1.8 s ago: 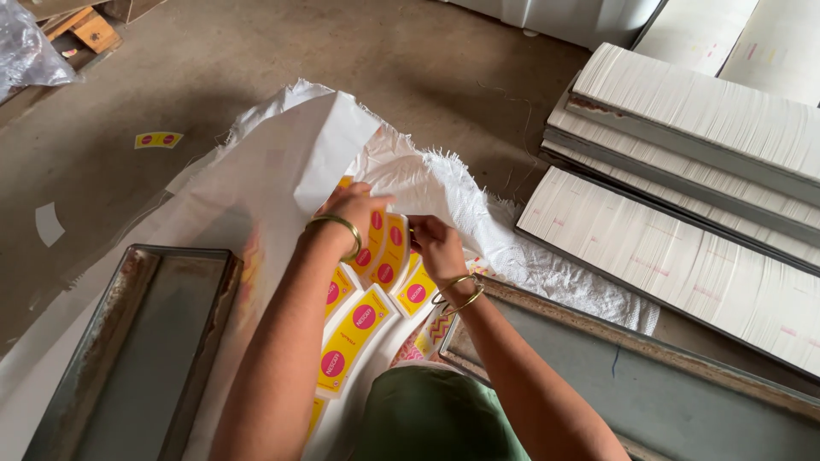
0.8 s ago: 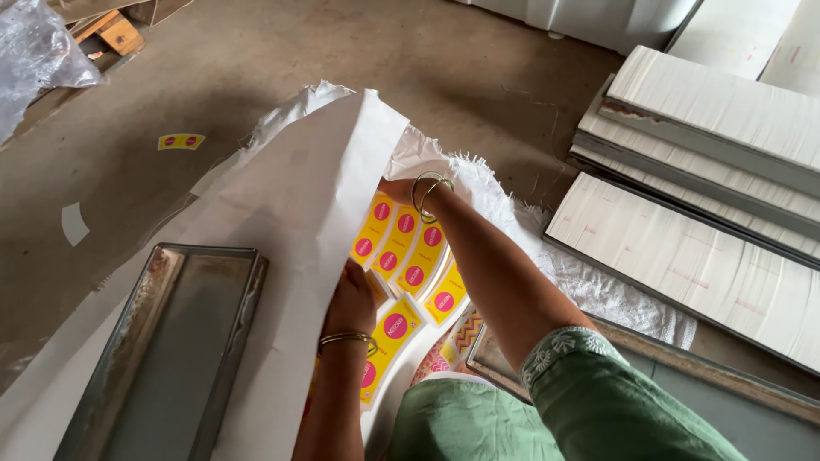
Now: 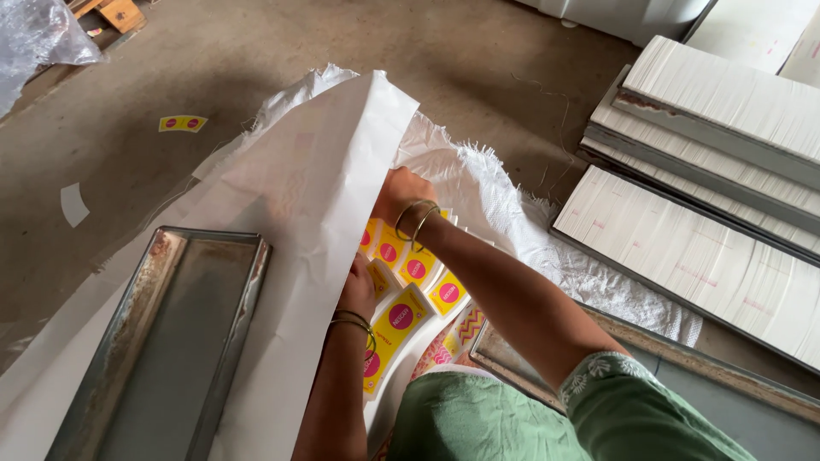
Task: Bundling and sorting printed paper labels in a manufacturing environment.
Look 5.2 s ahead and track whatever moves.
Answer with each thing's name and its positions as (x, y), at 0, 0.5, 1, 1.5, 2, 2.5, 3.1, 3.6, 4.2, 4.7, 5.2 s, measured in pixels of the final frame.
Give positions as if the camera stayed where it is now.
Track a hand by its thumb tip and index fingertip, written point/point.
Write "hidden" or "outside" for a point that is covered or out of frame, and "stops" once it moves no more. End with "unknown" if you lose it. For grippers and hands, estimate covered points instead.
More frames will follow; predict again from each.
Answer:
stack of yellow printed labels: (400, 246) (404, 238) (406, 235) (404, 232) (556, 217) outside outside outside outside outside outside
stack of yellow printed labels: hidden hidden hidden hidden (530, 137) outside outside outside outside outside outside
left hand: (353, 254)/(344, 246) (356, 251)/(345, 240) (354, 252)/(346, 243) (352, 252)/(342, 245) (360, 256)/(345, 244) outside/(395, 407) outside/(423, 433) outside outside outside outside
right hand: (362, 209)/(382, 194) (375, 204)/(400, 200) (377, 202)/(392, 200) (372, 194)/(382, 192) (560, 154)/(549, 154) outside/(479, 422) outside/(561, 445) outside outside outside outside

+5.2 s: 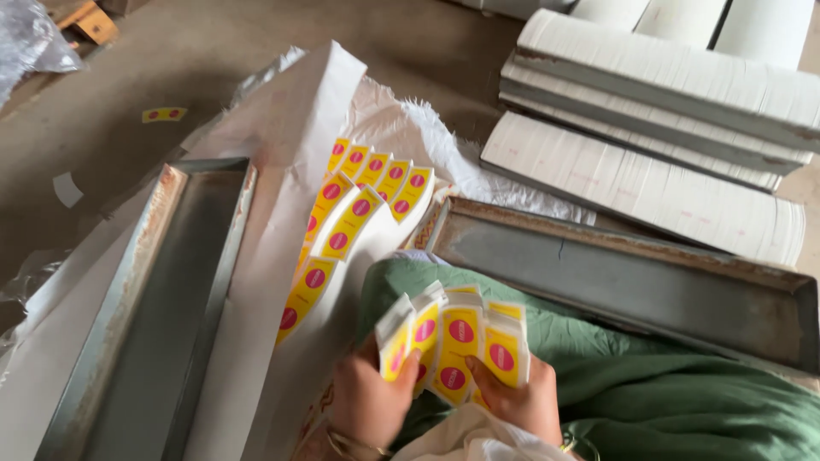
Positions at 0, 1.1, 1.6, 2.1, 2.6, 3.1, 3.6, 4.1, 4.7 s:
stack of yellow printed labels: (479, 348) (504, 339) (515, 347) (513, 360) (583, 343) (525, 354) (520, 342) (415, 253) (393, 261)
stack of yellow printed labels: (410, 339) (405, 343) (406, 351) (411, 372) (321, 351) (414, 395) (415, 392) (410, 361) (410, 361)
left hand: (418, 355)/(407, 333) (412, 366)/(399, 338) (414, 378)/(406, 347) (412, 386)/(400, 358) (326, 356)/(323, 321) (418, 396)/(387, 334) (421, 408)/(378, 332) (407, 264)/(383, 222) (387, 275)/(363, 237)
right hand: (468, 364)/(476, 351) (494, 368)/(495, 347) (509, 380)/(510, 356) (512, 384)/(506, 367) (580, 343)/(574, 326) (530, 354)/(525, 336) (525, 338)/(520, 321) (422, 271)/(431, 232) (408, 281)/(413, 241)

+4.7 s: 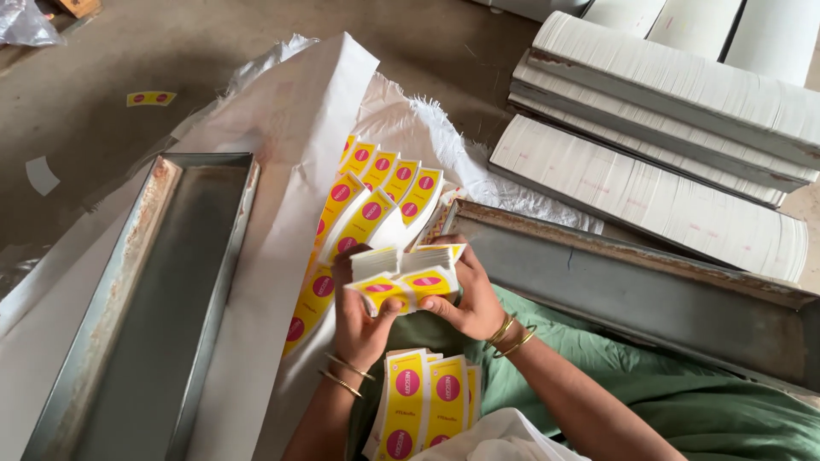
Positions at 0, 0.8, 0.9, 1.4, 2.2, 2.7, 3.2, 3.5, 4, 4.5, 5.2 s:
stack of yellow printed labels: (405, 279) (439, 261) (442, 278) (426, 307) (431, 309) (417, 299) (438, 283) (469, 288) (508, 317) (522, 359) (427, 352)
left hand: (400, 298)/(372, 252) (424, 270)/(403, 250) (429, 277)/(409, 258) (419, 319)/(386, 273) (428, 331)/(399, 293) (415, 321)/(399, 291) (437, 293)/(418, 281) (461, 296)/(424, 265) (494, 316)/(466, 275) (517, 371)/(497, 334) (425, 357)/(417, 322)
right hand: (421, 301)/(427, 257) (441, 263)/(453, 244) (460, 269)/(459, 246) (441, 325)/(454, 282) (432, 334)/(439, 293) (425, 327)/(434, 290) (436, 285)/(454, 278) (474, 286)/(492, 281) (531, 318)/(516, 303) (535, 372)/(538, 332) (436, 350)/(439, 309)

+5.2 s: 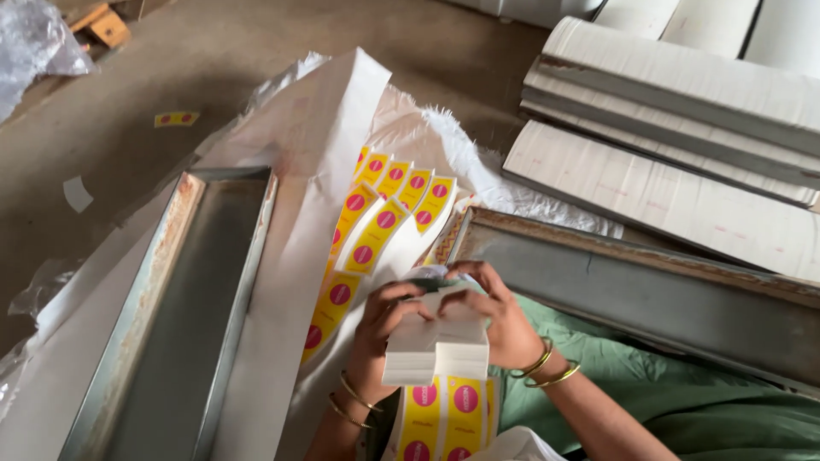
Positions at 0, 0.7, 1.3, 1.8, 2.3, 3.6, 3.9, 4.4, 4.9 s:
stack of yellow printed labels: (436, 343) (467, 300) (506, 339) (469, 346) (438, 330) (519, 335) (522, 358) (511, 356) (511, 364)
few loose yellow labels: hidden hidden hidden hidden (506, 309) (622, 407) stops
left hand: (434, 348)/(426, 313) (462, 304)/(442, 294) (462, 315)/(444, 312) (453, 343)/(424, 322) (400, 337)/(407, 321) (509, 339)/(471, 306) (523, 346)/(504, 324) (507, 340)/(493, 328) (485, 334)/(481, 327)
right hand: (445, 342)/(446, 302) (464, 299)/(474, 291) (513, 321)/(513, 313) (508, 322)/(499, 306) (510, 295)/(482, 301) (517, 344)/(534, 332) (543, 344)/(547, 314) (529, 348)/(539, 340) (553, 334)/(536, 325)

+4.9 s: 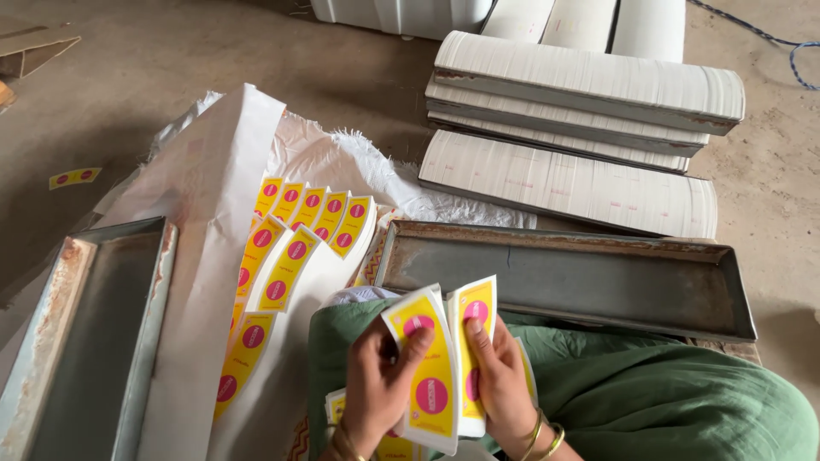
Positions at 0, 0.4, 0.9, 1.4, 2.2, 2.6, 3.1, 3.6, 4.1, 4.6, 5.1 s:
stack of yellow printed labels: (445, 359) (452, 337) (541, 318) (609, 319) (552, 366) (520, 383) (370, 310) (343, 310) (344, 311) (364, 309) (357, 315)
left hand: (415, 334)/(413, 327) (416, 306)/(406, 316) (503, 289)/(482, 246) (507, 351)/(515, 360) (550, 332)/(563, 336) (511, 342)/(529, 333) (344, 327)/(370, 274) (277, 347)/(296, 296) (298, 338)/(288, 291) (342, 290)/(329, 268) (322, 294)/(326, 268)
right hand: (481, 324)/(468, 318) (505, 311)/(482, 308) (549, 313)/(540, 293) (625, 303)/(605, 299) (542, 341)/(526, 324) (533, 348)/(496, 346) (390, 342)/(382, 276) (359, 338)/(357, 280) (362, 341)/(346, 289) (401, 288)/(389, 240) (364, 357)/(349, 283)

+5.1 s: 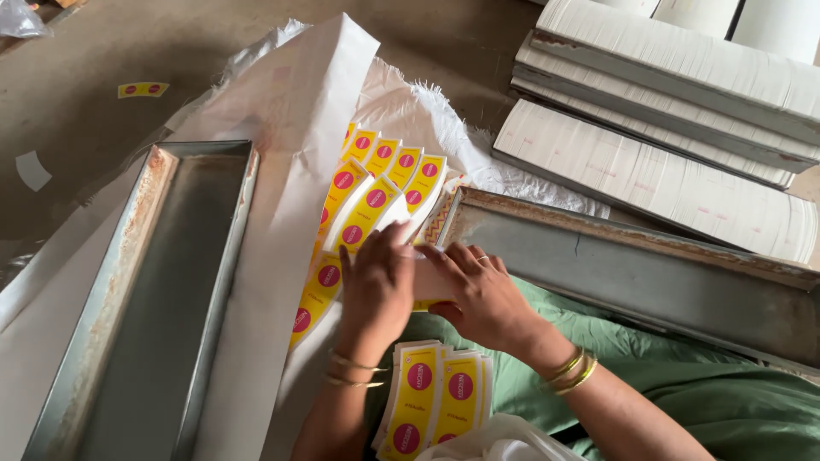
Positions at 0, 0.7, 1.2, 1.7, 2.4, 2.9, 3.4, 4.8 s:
stack of yellow printed labels: (429, 279) (402, 283) (411, 296) (444, 293) (418, 303) (410, 301) (430, 308) (499, 263)
left hand: (398, 252)/(400, 226) (331, 295)/(347, 254) (359, 305)/(358, 249) (413, 278)/(409, 247) (381, 307)/(390, 272) (333, 322)/(366, 262) (428, 280)/(423, 256) (477, 267)/(491, 235)
right hand: (431, 324)/(424, 245) (429, 311)/(426, 251) (420, 321)/(431, 266) (508, 251)/(458, 235) (422, 324)/(438, 272) (429, 330)/(425, 274) (423, 322)/(434, 274) (514, 295)/(514, 243)

